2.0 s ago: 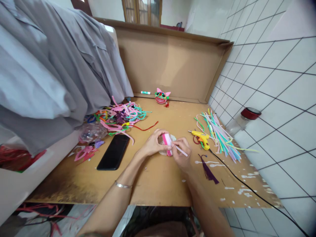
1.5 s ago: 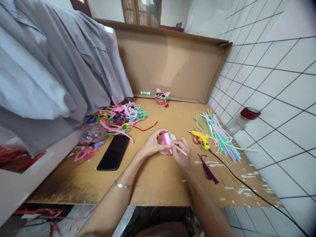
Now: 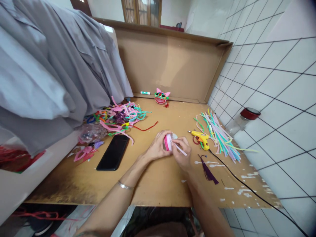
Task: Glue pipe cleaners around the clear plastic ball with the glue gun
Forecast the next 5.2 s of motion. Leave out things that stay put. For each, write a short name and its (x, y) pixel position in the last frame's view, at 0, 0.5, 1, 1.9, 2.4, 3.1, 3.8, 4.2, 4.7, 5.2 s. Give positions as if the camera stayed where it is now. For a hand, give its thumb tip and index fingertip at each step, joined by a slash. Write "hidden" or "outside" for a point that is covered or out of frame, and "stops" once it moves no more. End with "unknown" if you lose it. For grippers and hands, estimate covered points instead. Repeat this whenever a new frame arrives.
clear plastic ball with pink bands: (169, 143) (167, 141) (168, 141) (168, 142) (167, 141) (173, 150) (173, 156) (174, 155) stops
light pink pipe cleaner: (178, 147) (177, 146) (178, 145) (177, 145) (172, 142) (175, 146) (174, 152) (175, 151) stops
right hand: (121, 144)/(118, 142) (122, 144)/(119, 142) (122, 143)/(119, 141) (121, 144)/(119, 141) (119, 144)/(118, 139) (123, 137)/(120, 135) stops

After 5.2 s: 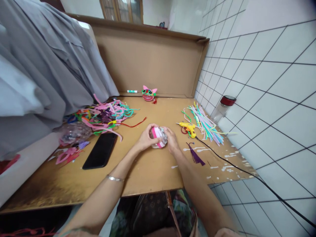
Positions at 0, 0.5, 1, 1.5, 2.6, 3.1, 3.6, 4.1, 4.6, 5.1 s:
clear plastic ball with pink bands: (158, 137) (159, 132) (156, 126) (153, 128) (148, 124) stops
yellow glue gun: (189, 127) (189, 127) (180, 115) (177, 112) (154, 110) (151, 109) stops
light pink pipe cleaner: (159, 133) (160, 128) (156, 122) (153, 123) (148, 119) stops
right hand: (110, 128)/(108, 129) (118, 127)/(115, 126) (133, 128)/(142, 129) (134, 125)/(140, 125) (122, 127)/(125, 122) stops

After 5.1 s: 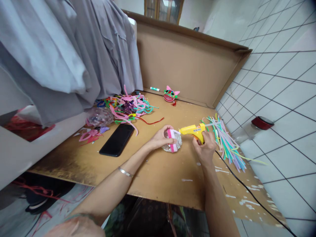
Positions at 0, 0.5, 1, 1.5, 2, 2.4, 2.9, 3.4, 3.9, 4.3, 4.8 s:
clear plastic ball with pink bands: (172, 140) (172, 140) (173, 140) (173, 141) (173, 141) (172, 141) (173, 142) (172, 142) (177, 147) (176, 145) (173, 144)
yellow glue gun: (194, 130) (195, 130) (195, 130) (194, 131) (194, 130) (194, 131) (195, 132) (194, 132) (213, 139) (209, 141) (206, 141)
light pink pipe cleaner: (173, 135) (173, 135) (173, 135) (173, 136) (173, 135) (173, 136) (174, 136) (173, 136) (178, 141) (177, 139) (182, 137)
right hand: (143, 137)/(145, 134) (143, 137)/(145, 134) (143, 137)/(145, 135) (143, 138)/(144, 135) (143, 137)/(144, 136) (143, 137)/(144, 134) (143, 137)/(143, 135) (141, 138)/(143, 136) (148, 138)/(154, 138) (148, 139)/(156, 141) (129, 141)/(130, 133)

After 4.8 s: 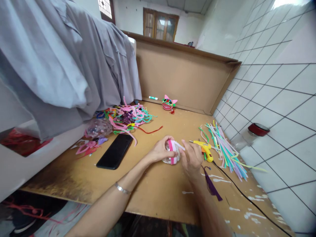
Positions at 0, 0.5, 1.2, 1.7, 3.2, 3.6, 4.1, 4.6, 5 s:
light pink pipe cleaner: (179, 145) (177, 148) (178, 152) (178, 152) (178, 153) (178, 153) (178, 153) stops
right hand: (128, 150)/(128, 142) (128, 150)/(124, 149) stops

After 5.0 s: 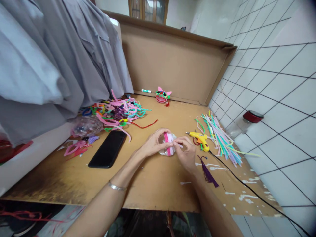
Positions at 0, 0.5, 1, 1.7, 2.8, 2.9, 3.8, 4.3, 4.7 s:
clear plastic ball with pink bands: (167, 144) (169, 144) (169, 143) (169, 143) (165, 140) stops
light pink pipe cleaner: (176, 144) (176, 143) (175, 143) (176, 143) (161, 125) (161, 124) (162, 124) (162, 126) (162, 127)
left hand: (120, 144)/(118, 134) (120, 155)/(120, 135) (120, 157)/(121, 136) (119, 153)/(121, 136) (112, 136)/(114, 130) (112, 135)/(114, 130) (116, 135)/(112, 129) (117, 138)/(111, 130) (116, 139)/(111, 131)
right hand: (123, 142)/(120, 144) (123, 142)/(120, 142) (123, 142)/(121, 142) (122, 142)/(120, 141) (119, 146)/(121, 132) (119, 146)/(121, 132) (122, 143)/(123, 136) (119, 146)/(116, 148) (119, 145)/(118, 149)

